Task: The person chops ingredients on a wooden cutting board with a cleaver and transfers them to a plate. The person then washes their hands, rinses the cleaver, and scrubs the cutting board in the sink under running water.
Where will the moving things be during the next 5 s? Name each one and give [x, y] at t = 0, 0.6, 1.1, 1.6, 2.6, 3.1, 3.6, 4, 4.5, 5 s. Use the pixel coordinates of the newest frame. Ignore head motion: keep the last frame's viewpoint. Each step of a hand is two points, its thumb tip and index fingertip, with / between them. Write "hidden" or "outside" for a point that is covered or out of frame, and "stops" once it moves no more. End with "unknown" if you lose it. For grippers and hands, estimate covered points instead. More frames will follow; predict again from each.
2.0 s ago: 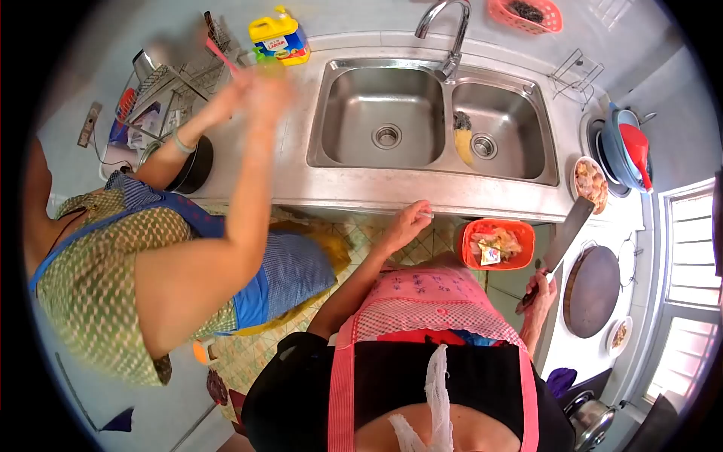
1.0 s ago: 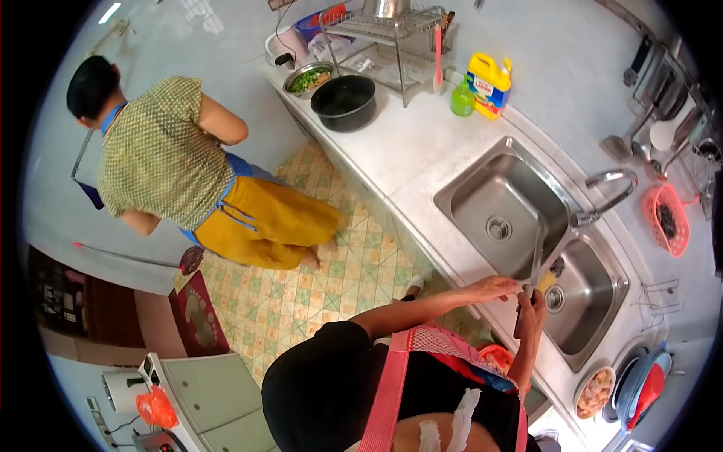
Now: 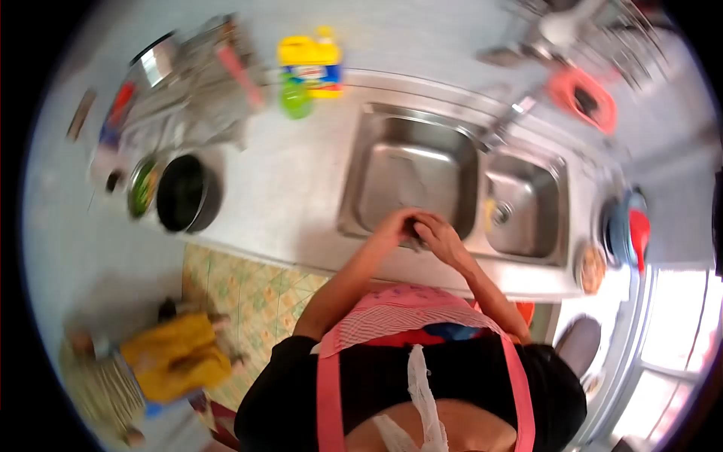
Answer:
steel cleaver with dark handle: [409, 194] [416, 196] [422, 186] [429, 184] [441, 180] [434, 173] [434, 189] [441, 175] [441, 183] [424, 193]
yellow dish sponge: [489, 212] [489, 212] [489, 212] [489, 212] [489, 212] [489, 212] [489, 212] [479, 209] [502, 200] [431, 158]
left hand: [417, 209]/[425, 216] [423, 205]/[423, 216] [427, 193]/[426, 201] [447, 152]/[448, 159] [425, 184]/[426, 197] [415, 194]/[425, 202] [411, 197]/[426, 209] [436, 163]/[436, 168] [427, 189]/[434, 194] [422, 209]/[415, 222]
right hand: [422, 224]/[420, 218] [490, 140]/[499, 142] [488, 149]/[492, 156] [488, 148]/[492, 139] [455, 138]/[448, 139] [430, 194]/[427, 173] [467, 184]/[468, 171] [471, 216]/[476, 213] [504, 210]/[508, 191] [440, 169]/[440, 159]

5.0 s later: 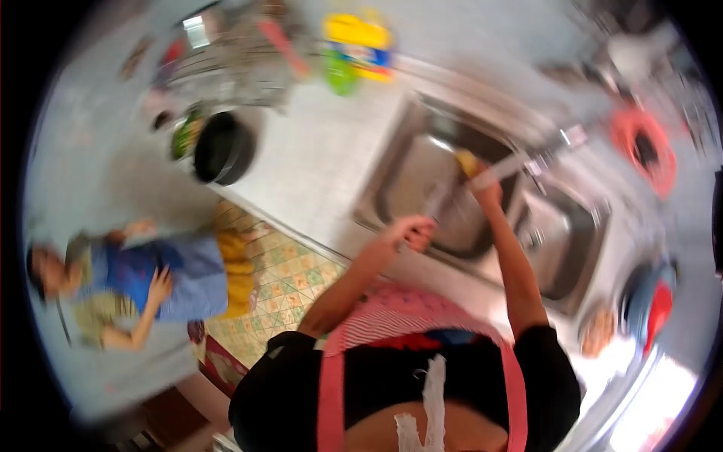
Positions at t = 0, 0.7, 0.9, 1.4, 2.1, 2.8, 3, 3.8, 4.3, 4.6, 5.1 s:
steel cleaver with dark handle: [438, 203] [431, 207] [442, 210] [444, 212] [445, 215] [457, 195] [453, 170] [497, 204] [449, 184] [422, 182] [436, 180]
yellow dish sponge: [468, 164] [438, 196] [476, 172] [466, 213] [465, 206] [465, 206] [465, 206] [465, 206] [465, 206] [465, 189] [434, 192]
left hand: [431, 219]/[420, 231] [433, 231]/[429, 223] [415, 235]/[415, 226] [441, 230]/[438, 225] [435, 235]/[436, 230] [484, 220]/[474, 225] [476, 202]/[465, 208] [521, 159]/[516, 166] [449, 210]/[448, 220] [421, 213]/[420, 217] [418, 228]/[415, 229]
right hand: [475, 178]/[477, 167] [447, 201]/[445, 190] [480, 177]/[485, 174] [440, 203]/[431, 202] [313, 158]/[318, 154] [462, 193]/[459, 203] [471, 176]/[474, 184] [494, 214]/[486, 219] [450, 200]/[438, 203] [466, 199]/[471, 184] [446, 206]/[444, 186]

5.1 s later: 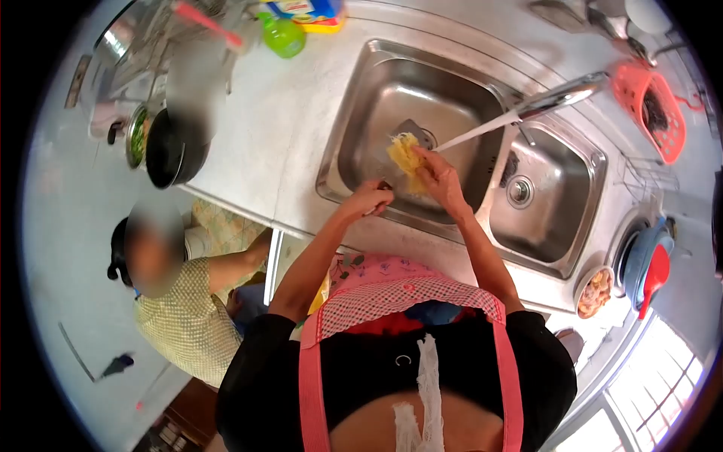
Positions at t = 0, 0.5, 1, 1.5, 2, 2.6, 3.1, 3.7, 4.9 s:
steel cleaver with dark handle: [408, 140] [397, 174] [399, 175] [405, 155] [415, 185] [452, 205] [453, 207] [454, 218] [523, 259]
yellow dish sponge: [407, 156] [425, 135] [435, 115] [432, 146] [459, 150] [460, 155] stops
left hand: [393, 196]/[390, 197] [401, 221]/[392, 217] [398, 222]/[395, 218] [384, 176]/[392, 184] [389, 200]/[399, 212] [444, 252]/[444, 242] [419, 248]/[421, 236] [425, 253]/[426, 243] [424, 287]/[430, 278]
right hand: [421, 171]/[418, 149] [423, 143]/[425, 136] [438, 127]/[438, 120] [441, 162]/[445, 152] [458, 162]/[463, 154] [456, 210]/[451, 215] [462, 214]/[464, 221] [464, 218]/[468, 225] [509, 286]/[522, 269]

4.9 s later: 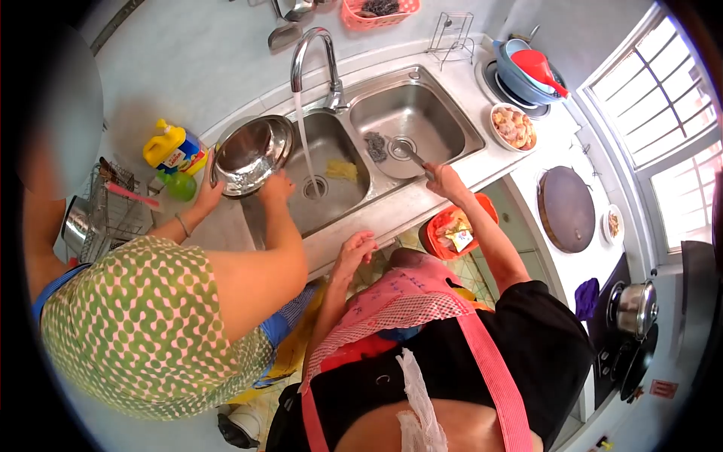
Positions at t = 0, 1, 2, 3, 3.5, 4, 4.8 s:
steel cleaver with dark handle: [415, 157] [291, 132] [390, 43] hidden hidden hidden hidden
left hand: [372, 239]/[374, 233] [341, 241]/[340, 236] [337, 200]/[338, 197] unknown
right hand: [431, 181]/[425, 164] [286, 139]/[281, 139] [416, 14]/[407, 10] unknown

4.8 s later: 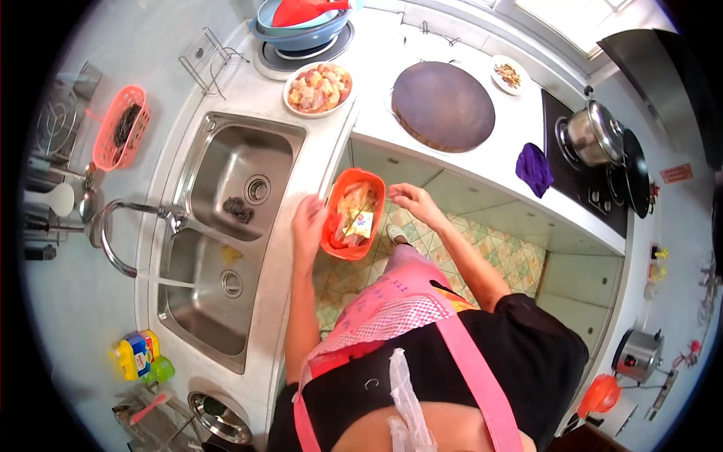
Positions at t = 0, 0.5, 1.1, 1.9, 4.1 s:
yellow dish sponge: [230, 255] [230, 255] [230, 255] hidden [197, 307]
round dark wooden cutting board: [443, 106] [444, 102] [445, 144] [215, 341] [208, 304]
left hand: [323, 207]/[315, 193] [392, 95]/[393, 99] [405, 165]/[408, 172] [233, 387]/[225, 378] [221, 338]/[211, 327]
right hand: [395, 199]/[390, 190] [484, 158]/[480, 158] [502, 153]/[490, 154] [224, 278]/[228, 282] [206, 306]/[197, 302]

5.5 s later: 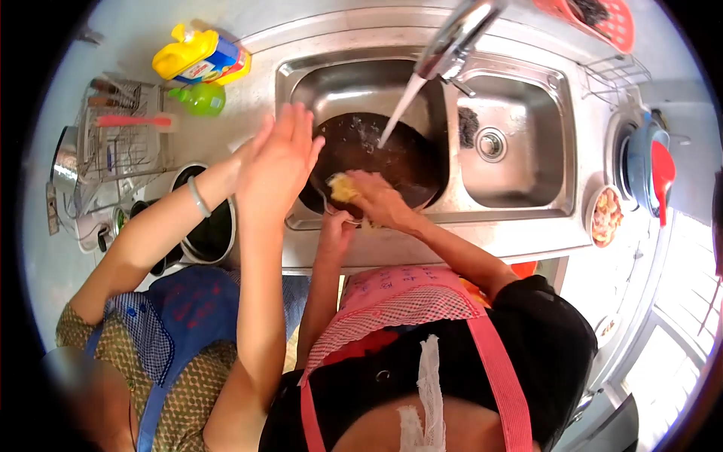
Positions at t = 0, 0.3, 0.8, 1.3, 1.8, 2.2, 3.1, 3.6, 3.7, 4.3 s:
yellow dish sponge: [342, 188] [424, 146] [475, 115] stops
round dark wooden cutting board: [371, 164] [370, 184] [371, 189] [344, 165] [328, 160] [342, 163] [372, 230] [455, 283] [485, 270] [557, 156]
left hand: [343, 207]/[339, 181] [305, 178]/[299, 149] [341, 235]/[337, 221] [327, 219]/[317, 188] [310, 215]/[299, 180] [320, 216]/[308, 183] [333, 286]/[326, 244] [392, 324]/[405, 280] [420, 309]/[434, 264] [524, 205]/[541, 170]
right hand: [365, 191]/[359, 171] [435, 153]/[438, 148] [386, 100]/[370, 112] [422, 140]/[417, 132] [417, 182]/[408, 168] [395, 108]/[374, 110] [338, 295]/[312, 231] [503, 210]/[506, 179] [490, 270]/[489, 223] [562, 148]/[564, 131]

